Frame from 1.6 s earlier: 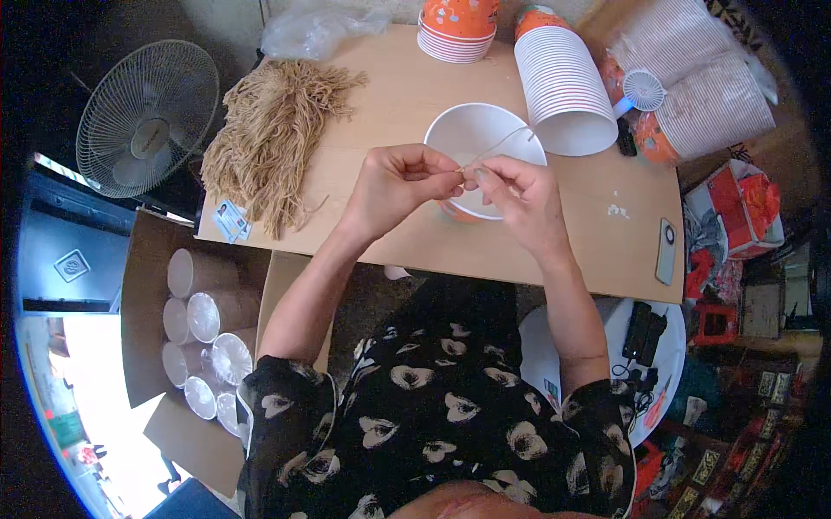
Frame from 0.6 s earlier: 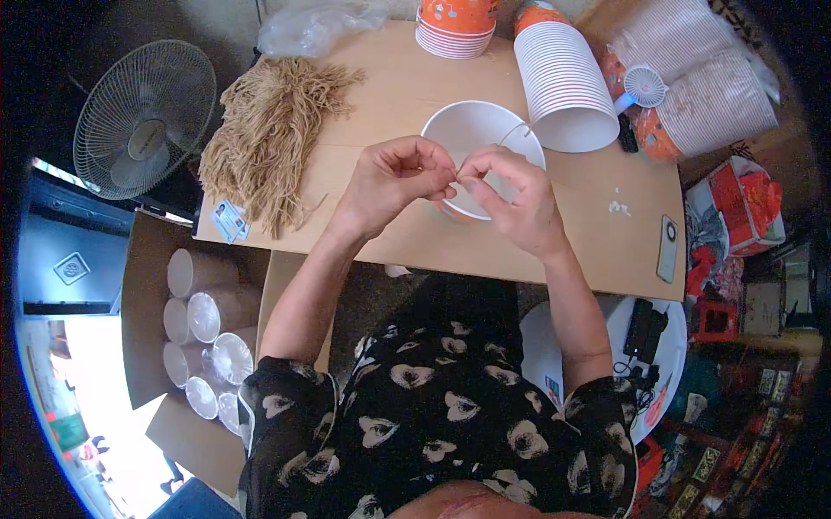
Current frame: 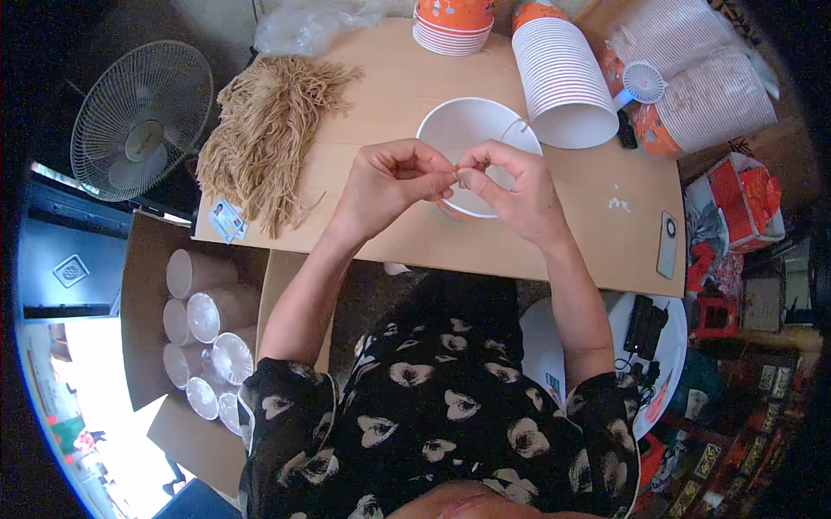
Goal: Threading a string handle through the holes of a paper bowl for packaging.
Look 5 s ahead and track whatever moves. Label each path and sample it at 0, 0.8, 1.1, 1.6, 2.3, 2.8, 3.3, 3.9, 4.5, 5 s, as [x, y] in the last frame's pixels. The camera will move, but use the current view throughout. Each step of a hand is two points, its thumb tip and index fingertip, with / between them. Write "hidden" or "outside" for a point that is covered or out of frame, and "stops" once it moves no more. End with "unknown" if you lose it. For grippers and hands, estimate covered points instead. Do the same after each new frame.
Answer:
orange paper bowl: [478, 153] [478, 153] [478, 153] [478, 153] [478, 153] [478, 153] [478, 153] [491, 137] outside outside
tan string: [462, 169] [464, 171] [466, 170] [463, 171] [463, 171] [477, 159] [472, 177] [566, 116] outside hidden
left hand: [448, 180]/[448, 173] [449, 179]/[444, 175] [450, 178]/[445, 173] [452, 178]/[451, 170] [449, 180]/[449, 174] [450, 176]/[453, 158] [450, 178]/[451, 174] [431, 147]/[448, 138] outside outside
right hand: [465, 176]/[464, 169] [466, 175]/[466, 171] [476, 165]/[472, 164] [471, 171]/[468, 168] [467, 177]/[461, 168] [476, 159]/[472, 163] [479, 181]/[486, 178] [583, 133]/[578, 134] [611, 175]/[606, 167] [571, 239]/[567, 234]

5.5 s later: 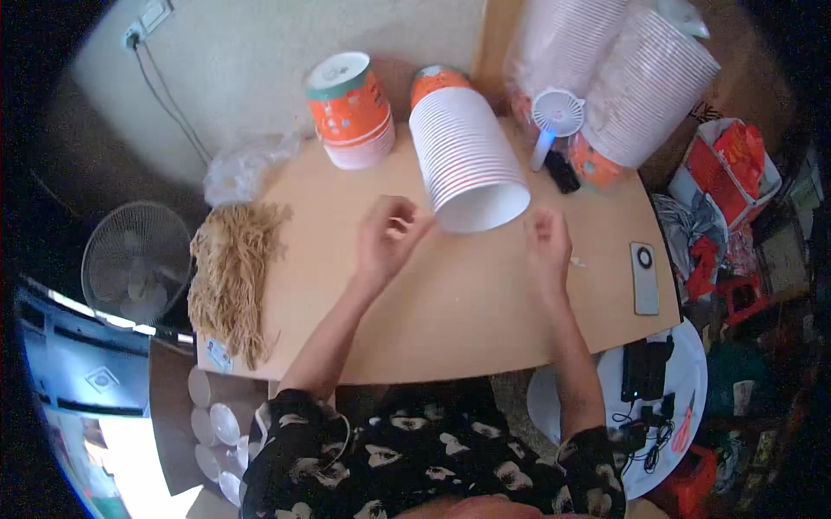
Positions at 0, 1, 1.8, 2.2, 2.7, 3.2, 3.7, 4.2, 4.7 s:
orange paper bowl: [482, 204] [459, 253] [389, 318] [392, 319] [379, 332] [371, 335] [367, 340] [371, 335] [377, 291]
left hand: [414, 208]/[401, 199] [407, 256]/[407, 233] [332, 286]/[363, 300] [340, 295]/[361, 286] [349, 299]/[361, 275] [369, 283]/[378, 269] [371, 284]/[378, 275] [347, 280]/[364, 274] [285, 308]/[283, 296]
right hand: [528, 222]/[534, 219] [515, 292]/[531, 232] [410, 356]/[441, 273] [428, 363]/[453, 276] [406, 389]/[436, 283] [403, 388]/[428, 292] [405, 390]/[426, 299] [405, 373]/[429, 303] [412, 340]/[444, 289]

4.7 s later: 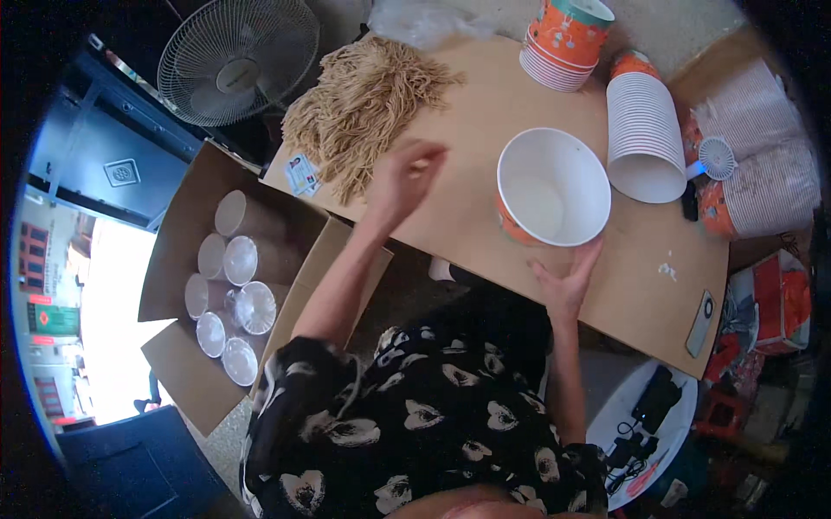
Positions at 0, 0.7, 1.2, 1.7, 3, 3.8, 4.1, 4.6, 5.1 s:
tan string: hidden [384, 191] [471, 312] [494, 323] [519, 323] [548, 263] [549, 258] [528, 310] [538, 306]
left hand: [437, 154]/[440, 142] [402, 213]/[401, 206] [454, 331]/[455, 325] [456, 348]/[457, 345] [513, 288]/[519, 278] [528, 228]/[535, 215] [529, 234]/[537, 221] [540, 265]/[550, 250] [560, 245]/[560, 241]
right hand: [534, 255]/[593, 225] [480, 285]/[465, 280] [485, 266]/[470, 266] [538, 272]/[525, 262] [532, 310]/[530, 305] [545, 260]/[557, 266] [546, 256]/[558, 263] [548, 264]/[557, 267] [555, 266]/[563, 263]

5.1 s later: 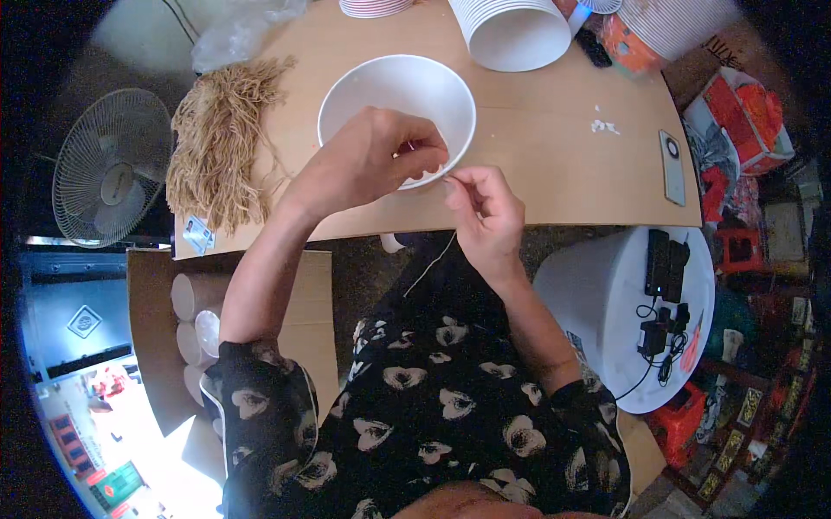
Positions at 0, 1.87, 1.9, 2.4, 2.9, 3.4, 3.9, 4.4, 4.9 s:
orange paper bowl: [397, 121] [369, 128] [367, 127] [358, 133] stops
tan string: [451, 236] [456, 181] [456, 180] [466, 166] [462, 152] [493, 163] [468, 150] [449, 131] [461, 157]
left hand: [435, 158]/[436, 154] [398, 166]/[403, 161] [397, 163]/[401, 158] [434, 160]/[436, 133] [432, 172]/[461, 116] [480, 163]/[480, 166] [453, 152]/[452, 158] [438, 129]/[446, 144] [438, 166]/[451, 155]
right hand: [448, 183]/[456, 175] [476, 170]/[470, 160] [478, 170]/[472, 159] [453, 169]/[454, 155] [481, 146]/[481, 139] [514, 144]/[498, 141] [480, 153]/[475, 151] [468, 132]/[467, 125] [479, 143]/[472, 145]

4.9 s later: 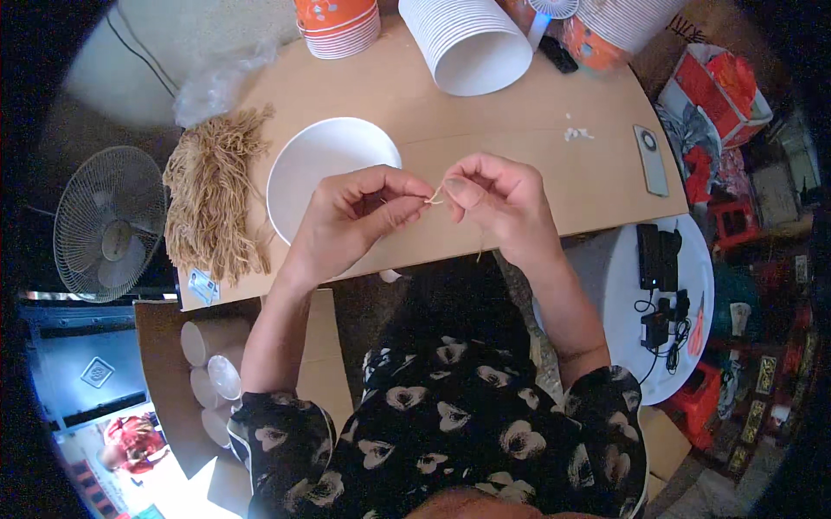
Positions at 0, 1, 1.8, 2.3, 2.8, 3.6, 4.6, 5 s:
tan string: [435, 197] [424, 195] [416, 201] [421, 206] [424, 210] [425, 223] stops
left hand: [415, 209]/[426, 196] [411, 207]/[414, 202] [404, 194]/[412, 191] [407, 197]/[414, 196] [411, 207]/[413, 205] [406, 204]/[414, 203] [406, 212]/[410, 202] [407, 222]/[410, 208]
right hand: [449, 182]/[444, 183] [438, 161]/[430, 160] [418, 212]/[428, 201] [429, 208]/[433, 204] [432, 206]/[432, 207] [438, 201]/[431, 195] [424, 216]/[422, 211] [427, 211]/[421, 200]

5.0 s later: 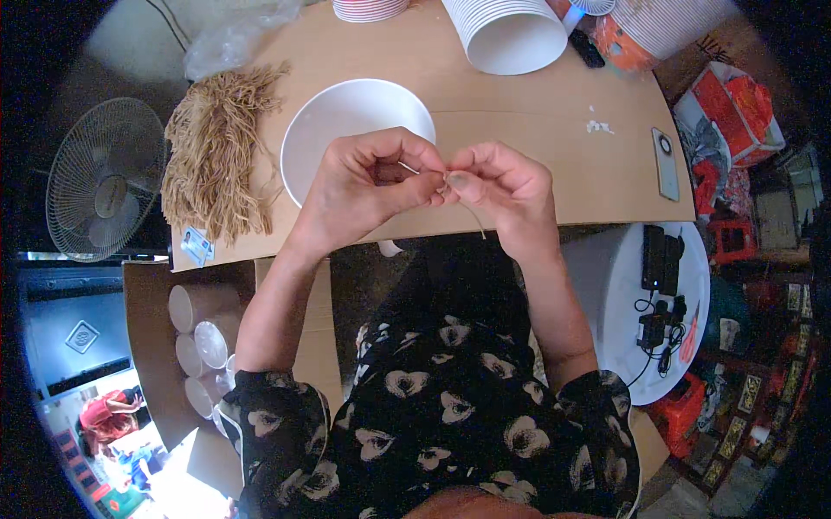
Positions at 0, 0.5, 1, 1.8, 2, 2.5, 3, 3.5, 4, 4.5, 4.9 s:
orange paper bowl: [357, 145] [357, 145] [357, 145] [357, 145] [357, 145] [357, 145] [357, 145] [343, 137] [367, 113] stops
tan string: [448, 184] [450, 182] [453, 187] [456, 183] [457, 182] [458, 202] [468, 226] [444, 280] [362, 117] [353, 158] [344, 189]
left hand: [436, 185]/[440, 171] [437, 184]/[440, 176] [440, 186]/[443, 175] [441, 188]/[449, 169] [445, 191]/[450, 173] [444, 197]/[444, 187] [381, 209]/[387, 198] [321, 91]/[345, 73] [443, 194]/[478, 141] [409, 260]/[411, 190] [375, 258]/[378, 242]
right hand: [456, 176]/[450, 165] [466, 168]/[456, 170] [460, 171]/[455, 174] [471, 170]/[465, 164] [467, 169]/[462, 169] [467, 209]/[455, 212] [592, 280]/[558, 289] [554, 330]/[541, 326] [456, 223]/[438, 231] [437, 236]/[432, 234] [414, 242]/[412, 235]

